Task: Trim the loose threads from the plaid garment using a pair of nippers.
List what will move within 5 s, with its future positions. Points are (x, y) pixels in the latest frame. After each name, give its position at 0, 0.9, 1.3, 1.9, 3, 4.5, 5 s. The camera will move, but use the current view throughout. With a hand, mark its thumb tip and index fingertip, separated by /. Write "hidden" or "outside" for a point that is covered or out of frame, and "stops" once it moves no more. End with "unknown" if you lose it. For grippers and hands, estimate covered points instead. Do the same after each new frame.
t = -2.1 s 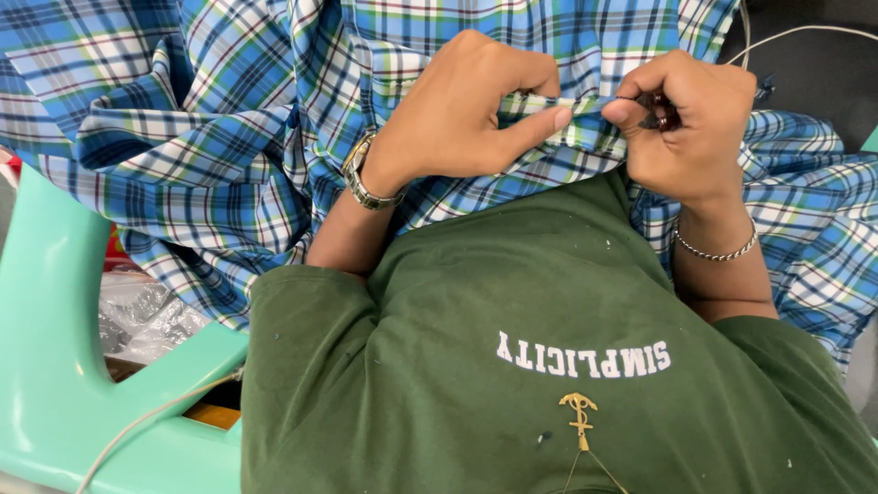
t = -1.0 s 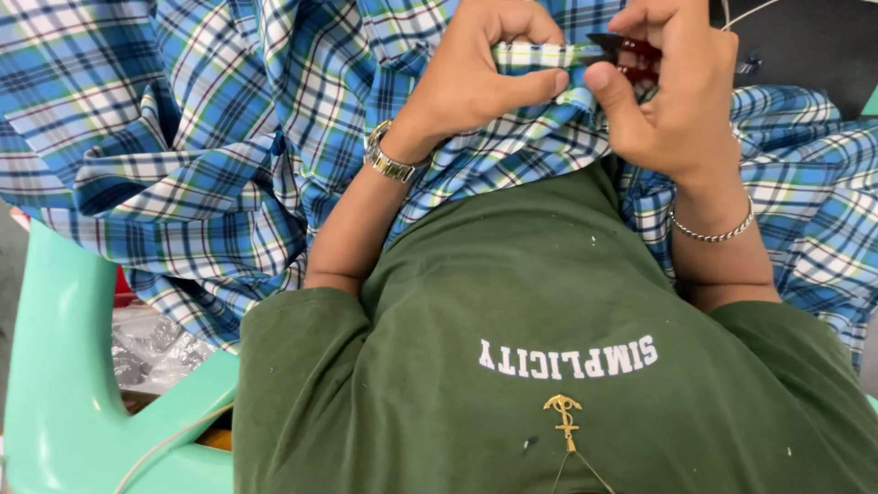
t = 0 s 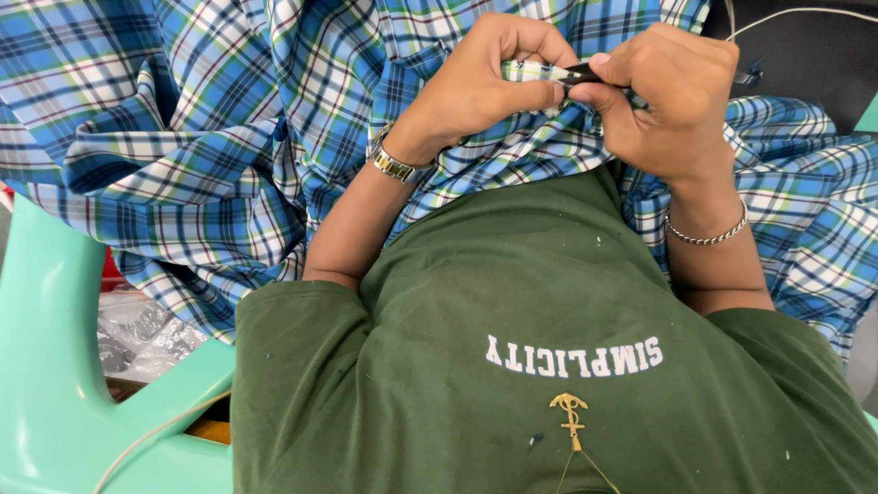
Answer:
left hand: (569, 89)/(575, 84) (555, 82)/(558, 86) (550, 65)/(545, 81) (544, 67)/(543, 84) (539, 74)/(542, 101) (541, 86)/(557, 97) (547, 87)/(546, 97)
right hand: (573, 85)/(604, 77) (564, 78)/(600, 73) (575, 68)/(606, 76) (557, 88)/(603, 73) (555, 94)/(596, 70) (556, 94)/(591, 79) (555, 108)/(592, 76)

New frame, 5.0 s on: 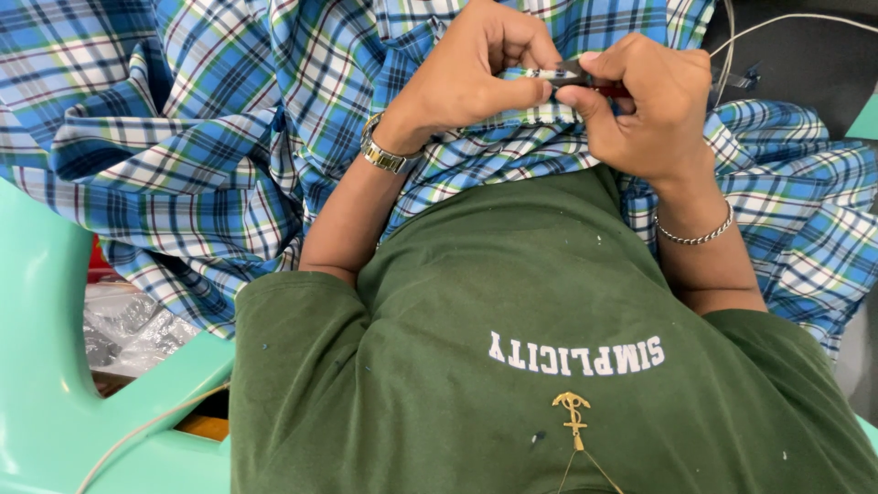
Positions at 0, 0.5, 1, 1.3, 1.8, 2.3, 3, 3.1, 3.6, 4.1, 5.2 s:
red and black thread nippers: (587, 77) (584, 76) (596, 68) (613, 89) (619, 76) (593, 86) (628, 55) (621, 58) (612, 70) (607, 68) (604, 75)
left hand: (554, 83)/(553, 93) (560, 87)/(558, 94) (541, 77)/(513, 91) (549, 89)/(527, 100) (536, 75)/(524, 95) (541, 74)/(549, 95) (578, 56)/(596, 47) (576, 63)/(589, 61) (570, 79)/(580, 67) (579, 80)/(582, 84) (584, 97)/(576, 86)
right hand: (561, 105)/(599, 74) (564, 92)/(596, 78) (567, 88)/(606, 69) (544, 102)/(567, 63) (580, 115)/(609, 44) (553, 100)/(592, 67) (609, 68)/(637, 50) (606, 71)/(631, 51) (586, 92)/(620, 54) (589, 71)/(616, 65) (584, 84)/(613, 63)

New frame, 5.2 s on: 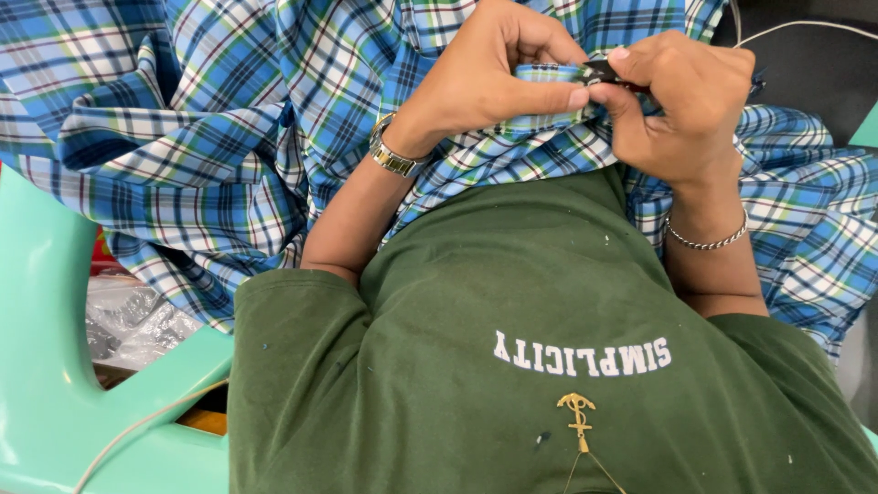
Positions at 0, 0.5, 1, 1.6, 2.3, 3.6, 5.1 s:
red and black thread nippers: (613, 77) (609, 79) (612, 73) (648, 86) (608, 77) (600, 79) (601, 81)
left hand: (594, 98)/(586, 87) (592, 103)/(584, 94) (591, 103)/(579, 90) (585, 94)/(569, 97) (568, 89)/(569, 91) (573, 94)/(571, 88) (572, 103)/(565, 83)
right hand: (594, 86)/(622, 66) (592, 90)/(617, 69) (597, 79)/(621, 65) (606, 65)/(625, 90) (583, 92)/(613, 61) (580, 87)/(604, 70) (580, 89)/(608, 69)

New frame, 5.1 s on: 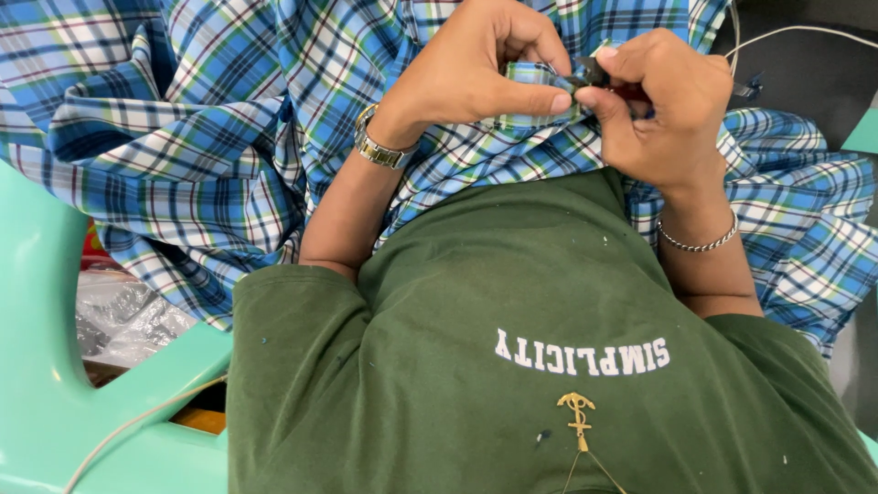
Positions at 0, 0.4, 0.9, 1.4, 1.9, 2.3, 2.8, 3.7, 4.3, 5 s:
blue plaid garment: (322, 97) (319, 97) (364, 62) (391, 81) (363, 74) (360, 74) (362, 73) (353, 74) stops
red and black thread nippers: (604, 80) (619, 101) (781, 100) (700, 58) (699, 71) (669, 69) (659, 63) (661, 58) (645, 58) (648, 64)
left hand: (575, 100)/(568, 81) (580, 110)/(563, 89) (712, 56)/(690, 52) (632, 64)/(588, 86) (633, 69)/(625, 73) (634, 69)/(649, 60) (637, 68)/(652, 59) (628, 62)/(636, 54) (633, 65)/(635, 59) (621, 68)/(615, 58)
right hand: (583, 87)/(611, 67) (564, 93)/(597, 98) (717, 93)/(732, 105) (668, 74)/(691, 31) (665, 95)/(705, 51) (637, 75)/(680, 61) (634, 66)/(670, 60) (634, 72)/(671, 50) (628, 68)/(657, 58) (620, 72)/(657, 55)

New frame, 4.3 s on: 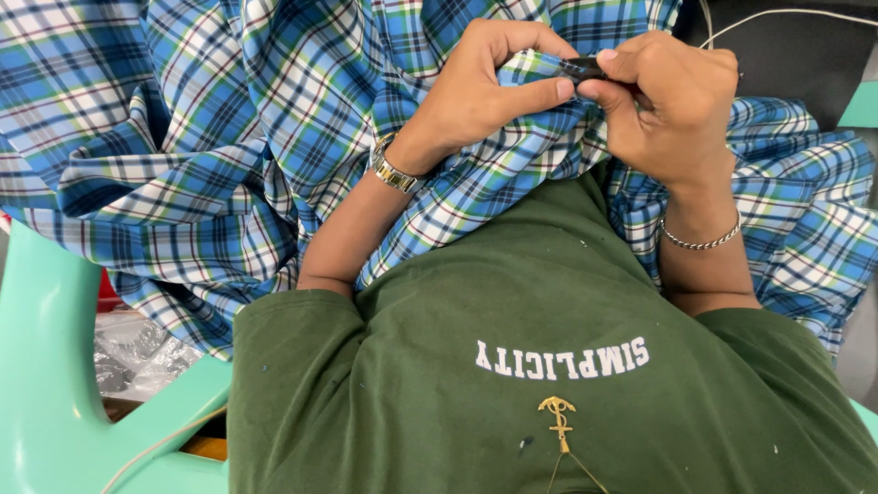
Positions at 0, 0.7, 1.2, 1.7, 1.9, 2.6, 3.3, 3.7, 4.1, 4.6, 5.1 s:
red and black thread nippers: (599, 71) (603, 76) (586, 71) (578, 75) (577, 73) (579, 76) (588, 87) (582, 83) (588, 89) (580, 85) (575, 89)
left hand: (576, 83)/(583, 75) (568, 87)/(565, 77) (573, 85)/(560, 87) (575, 89)/(559, 94) (572, 90)/(559, 93) (569, 90)/(555, 100) (563, 103)/(551, 105) (563, 104)/(550, 105) (563, 106)/(553, 105) (563, 104)/(544, 104) (561, 108)/(539, 112)
right hand: (583, 83)/(612, 69) (577, 87)/(611, 66) (574, 84)/(596, 69) (566, 86)/(591, 73) (568, 90)/(589, 75) (566, 91)/(593, 72) (561, 104)/(597, 75) (570, 92)/(593, 81) (558, 107)/(596, 77) (562, 100)/(587, 85) (551, 101)/(582, 85)

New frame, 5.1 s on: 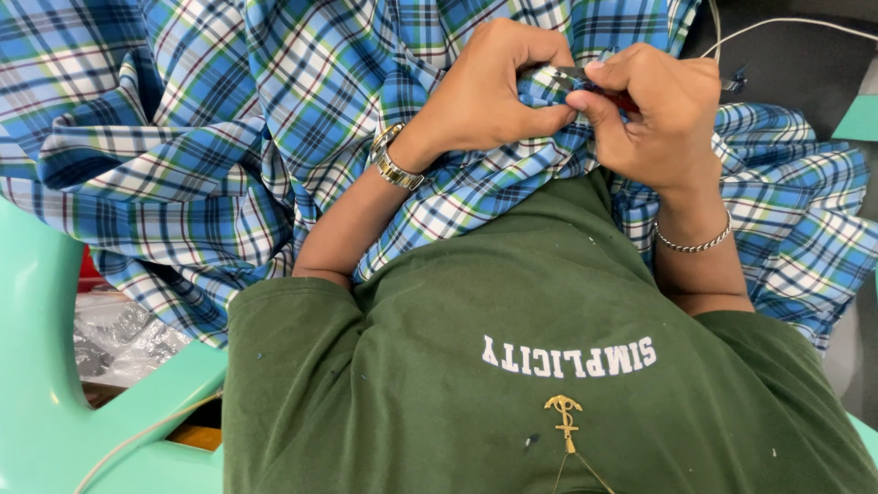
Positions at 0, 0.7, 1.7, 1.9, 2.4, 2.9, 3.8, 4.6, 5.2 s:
red and black thread nippers: (593, 84) (596, 86) (632, 85) (626, 89) (613, 86) (604, 85) (596, 70) (598, 75) (609, 74)
left hand: (579, 102)/(556, 105) (575, 104)/(548, 102) (567, 95)/(539, 93) (560, 97)/(556, 90) (560, 97)/(559, 91) (566, 89)/(567, 89) (566, 79)/(571, 78) (566, 77)/(562, 87) (570, 76)/(553, 77)
right hand: (568, 94)/(600, 80) (576, 93)/(603, 84) (580, 89)/(615, 73) (595, 114)/(617, 61) (580, 109)/(619, 64) (576, 108)/(619, 81) (584, 86)/(609, 75) (577, 95)/(611, 74) (584, 79)/(621, 62)

